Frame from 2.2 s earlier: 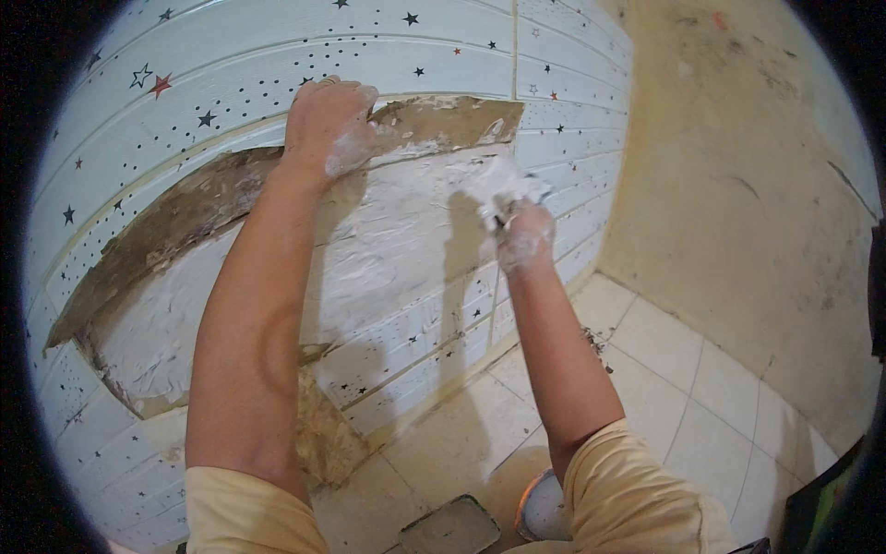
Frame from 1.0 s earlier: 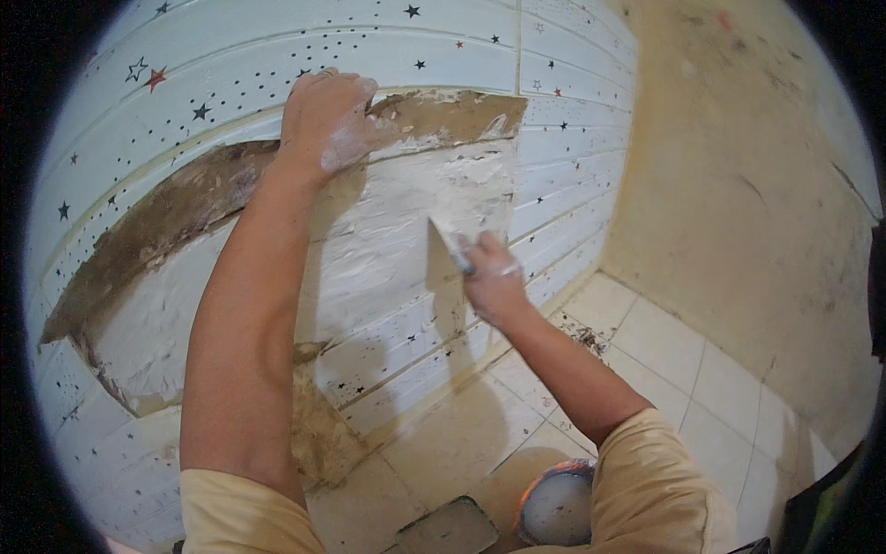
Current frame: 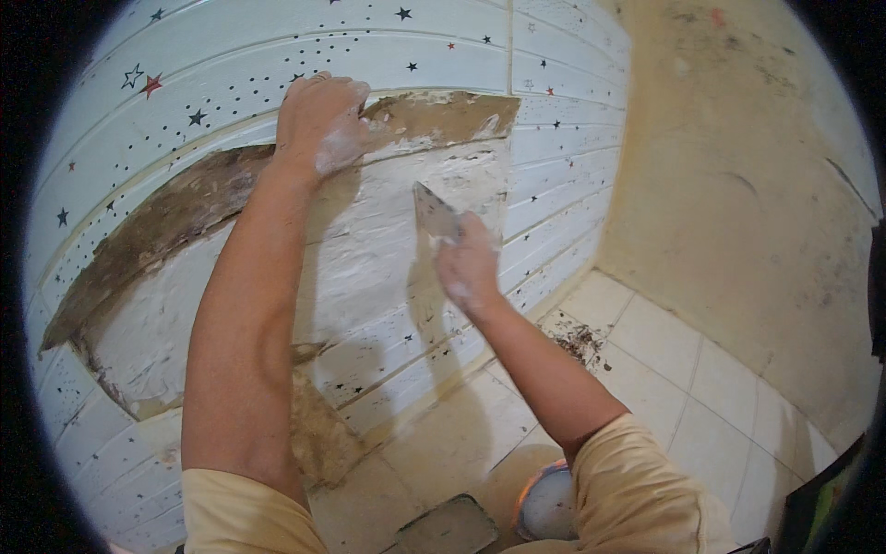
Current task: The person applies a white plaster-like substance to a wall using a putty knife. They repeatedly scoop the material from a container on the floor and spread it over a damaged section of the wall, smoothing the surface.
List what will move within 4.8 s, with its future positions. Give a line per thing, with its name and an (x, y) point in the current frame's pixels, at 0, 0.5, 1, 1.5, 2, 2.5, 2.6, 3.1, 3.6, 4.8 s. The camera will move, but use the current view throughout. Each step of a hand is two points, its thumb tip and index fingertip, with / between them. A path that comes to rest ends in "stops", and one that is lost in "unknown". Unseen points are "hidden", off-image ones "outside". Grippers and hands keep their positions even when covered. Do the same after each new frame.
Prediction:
putty knife: (439, 217) (430, 191) (420, 175) (550, 201) (509, 211) (448, 290) (490, 255) (495, 262) (502, 224) (492, 203)
right hand: (444, 235)/(446, 213) (436, 223)/(436, 208) (429, 205)/(429, 189) (550, 209)/(548, 206) (506, 218)/(501, 215) (456, 311)/(459, 297) (488, 278)/(494, 268) (488, 281)/(499, 266) (504, 238)/(506, 232) (491, 224)/(500, 203)

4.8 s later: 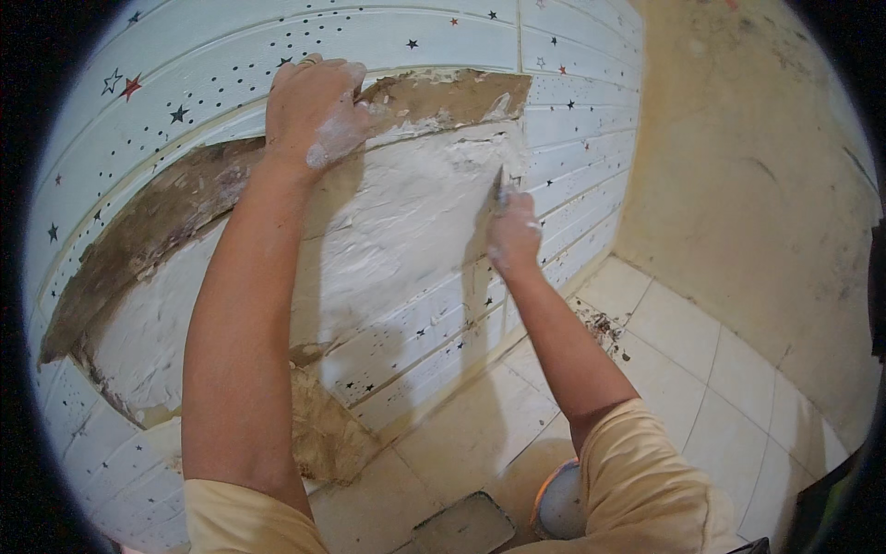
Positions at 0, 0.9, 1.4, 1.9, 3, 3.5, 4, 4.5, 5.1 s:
putty knife: (501, 191) (505, 191) (576, 215) (529, 179) (493, 212) (536, 182) (537, 177) (474, 208) (536, 182)
long brown-backed wallpaper flap: (262, 158) (255, 154) (247, 161) (242, 160) (243, 159) stops
left hand: (358, 107)/(353, 83) (356, 101)/(342, 89) (346, 108)/(333, 93) (341, 111)/(326, 97) (344, 104)/(330, 89) (343, 102)/(334, 79) stops
right hand: (500, 213)/(509, 191) (500, 217)/(513, 196) (558, 214)/(562, 211) (514, 184)/(539, 184) (491, 248)/(495, 231) (520, 190)/(545, 186) (520, 182)/(545, 180) (475, 227)/(485, 208) (517, 188)/(543, 185)

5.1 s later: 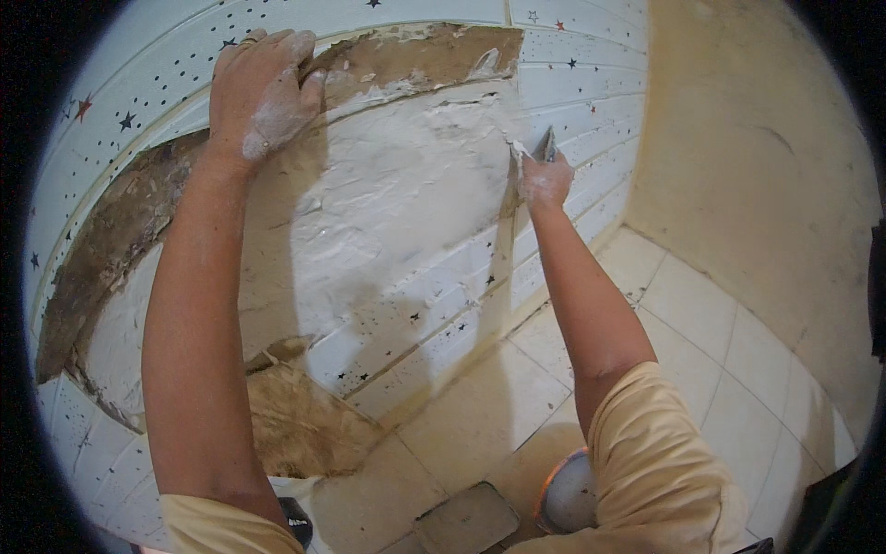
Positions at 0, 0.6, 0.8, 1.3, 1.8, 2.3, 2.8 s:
putty knife: (541, 148) (534, 146) (535, 148) (558, 145) (478, 192) (505, 179) (541, 126)
right hand: (520, 155)/(549, 152) (516, 146)/(532, 146) (516, 147)/(542, 147) (548, 157)/(557, 146) (475, 226)/(481, 205) (510, 213)/(506, 192) (550, 145)/(550, 139)

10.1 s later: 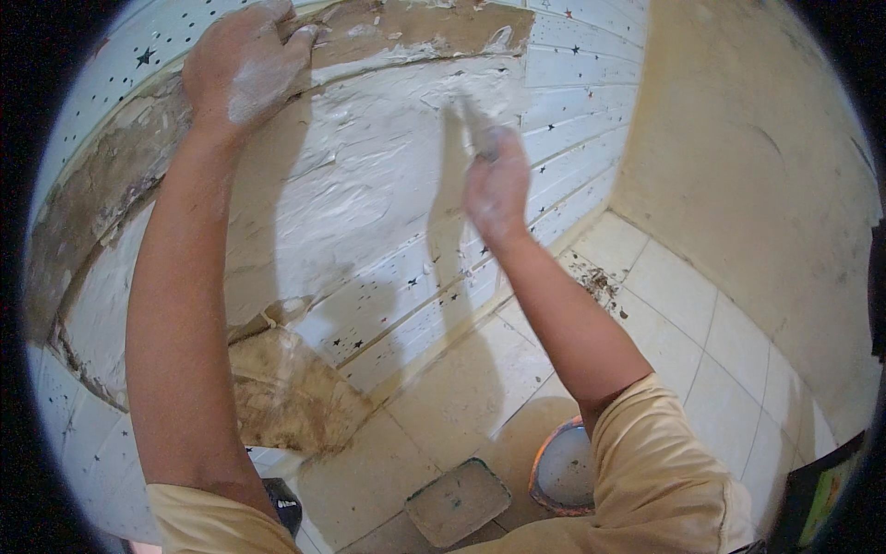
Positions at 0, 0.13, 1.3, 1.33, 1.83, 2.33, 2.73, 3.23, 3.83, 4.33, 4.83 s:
putty knife: (478, 127) (540, 94) (464, 117) (497, 111) (494, 122) (480, 102) (496, 107) (475, 169) (465, 118) (479, 103) (350, 118)
left hand: (312, 29)/(275, 29) (309, 32)/(275, 33) (307, 33)/(279, 34) (305, 36)/(278, 36) (300, 34)/(272, 35) (319, 27)/(290, 27) (298, 37)/(272, 37) (324, 26)/(292, 20) (313, 28)/(284, 13) (320, 32)/(289, 19) (307, 32)/(292, 30)
right hand: (489, 157)/(486, 125) (529, 120)/(530, 104) (482, 142)/(475, 111) (495, 136)/(490, 105) (500, 154)/(499, 137) (478, 132)/(484, 119) (483, 141)/(489, 125) (487, 203)/(485, 187) (468, 129)/(463, 123) (475, 138)/(492, 120) (354, 150)/(361, 123)

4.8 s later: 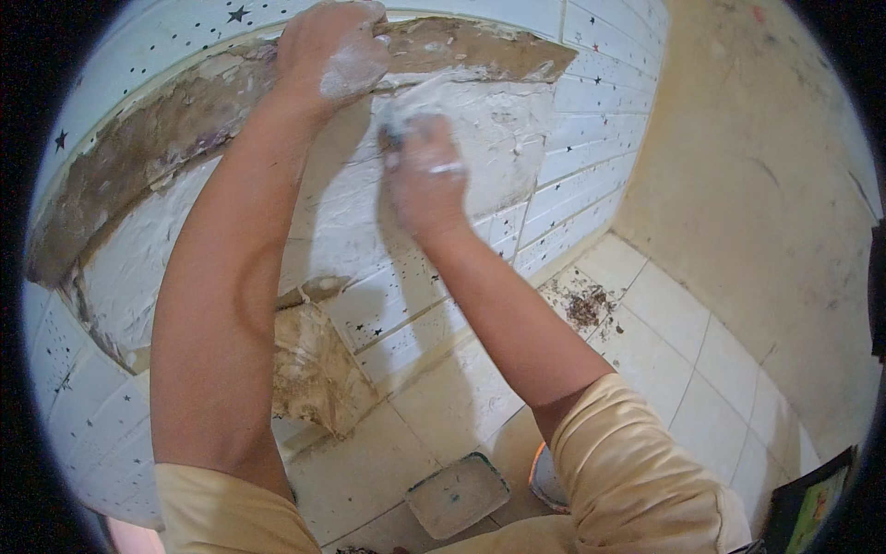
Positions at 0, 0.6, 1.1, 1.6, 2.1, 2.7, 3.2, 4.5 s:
putty knife: (401, 122) (390, 163) (471, 132) (336, 147) (216, 235) (498, 121) (242, 251) (426, 158)
long brown-backed wallpaper flap: (274, 78) (279, 86) (264, 81) (232, 104) (186, 125) (185, 126) (181, 136) (186, 130)
left hand: (379, 39)/(364, 34) (376, 44)/(360, 34) (357, 39)/(350, 24) (242, 72)/(233, 53) (174, 97)/(156, 99) (180, 90)/(163, 94) (191, 93)/(176, 89) (178, 96)/(170, 92)
right hand: (401, 151)/(410, 128) (411, 186)/(407, 186) (486, 132)/(484, 125) (335, 188)/(343, 172) (239, 242)/(237, 232) (494, 146)/(505, 137) (257, 281)/(257, 262) (422, 203)/(427, 156)

